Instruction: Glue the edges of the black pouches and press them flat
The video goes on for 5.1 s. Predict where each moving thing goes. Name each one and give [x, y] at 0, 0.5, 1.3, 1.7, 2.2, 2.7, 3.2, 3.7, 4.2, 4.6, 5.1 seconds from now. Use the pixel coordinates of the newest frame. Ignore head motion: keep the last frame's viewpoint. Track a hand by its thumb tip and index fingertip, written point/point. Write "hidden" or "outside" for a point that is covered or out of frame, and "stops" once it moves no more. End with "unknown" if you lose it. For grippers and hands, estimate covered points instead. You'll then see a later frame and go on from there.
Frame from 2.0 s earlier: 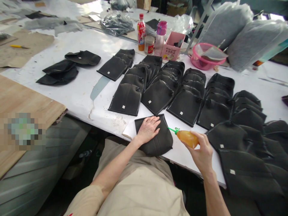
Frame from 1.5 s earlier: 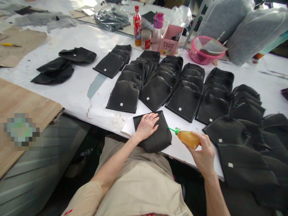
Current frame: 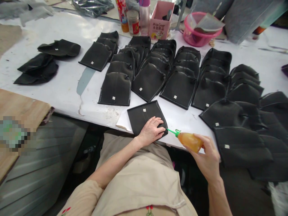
amber glue bottle with green nozzle: [190, 142] [193, 141] [204, 140] [197, 144] [191, 144] [192, 146] [190, 148] [188, 151] [190, 150] [188, 151] [187, 151]
black pouch with white sticker: [148, 121] [147, 121] [149, 119] [150, 119] [150, 120] [150, 120] [150, 120] [151, 120] [153, 117] stops
left hand: [163, 133]/[164, 131] [163, 133]/[164, 130] [168, 129]/[166, 127] [169, 126]/[167, 125] [167, 126]/[166, 125] [168, 125]/[167, 124] [169, 124]/[167, 123] [167, 130]/[169, 121] [169, 126]/[170, 118] [170, 124]/[172, 117] [161, 131]/[166, 125]
right hand: [187, 143]/[193, 135] [190, 145]/[195, 135] [199, 141]/[209, 133] [193, 146]/[203, 139] [187, 146]/[199, 141] [188, 148]/[199, 142] [186, 151]/[196, 144] [185, 154]/[194, 147] [186, 153]/[196, 146] [185, 154]/[194, 147] [183, 154]/[192, 147]

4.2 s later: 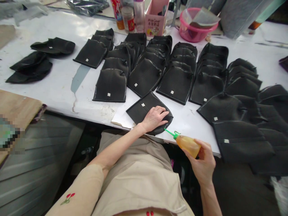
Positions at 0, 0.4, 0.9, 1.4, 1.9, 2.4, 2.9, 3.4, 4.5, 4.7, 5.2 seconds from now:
amber glue bottle with green nozzle: [188, 145] [187, 146] [185, 147] [183, 147] [180, 149] [179, 147] [180, 146] [198, 148] [189, 151] [190, 153] [190, 154]
black pouch with white sticker: [150, 113] [151, 112] [150, 112] [150, 112] [150, 112] [150, 113] [150, 112] [150, 114] [151, 118] stops
left hand: [166, 121]/[168, 113] [168, 120]/[169, 112] [158, 127]/[163, 121] [158, 130]/[163, 121] [158, 129]/[163, 121] [158, 128]/[163, 121] [158, 128]/[163, 121] [162, 127]/[164, 119] stops
right hand: [184, 148]/[194, 141] [183, 149]/[193, 142] [181, 150]/[191, 142] [180, 151]/[189, 143] [177, 152]/[185, 143] [176, 151]/[185, 142] [176, 149]/[185, 141] [199, 147]/[200, 140] [186, 153]/[197, 147] stops

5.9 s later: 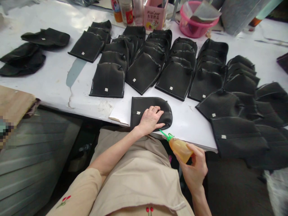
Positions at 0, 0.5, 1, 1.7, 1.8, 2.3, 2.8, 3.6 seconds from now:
amber glue bottle with green nozzle: [180, 149] [174, 148] [169, 147] [160, 144] [159, 144] [154, 142] [159, 143] [164, 143]
left hand: [163, 124]/[162, 113] [163, 123]/[162, 112] [137, 115]/[137, 112] [131, 126]/[129, 132] stops
right hand: [177, 152]/[187, 145] [171, 152]/[181, 144] [167, 151]/[176, 142] [158, 148]/[165, 139] [157, 148]/[164, 138] [152, 146]/[158, 136] [157, 147]/[163, 137] [162, 146]/[169, 135]

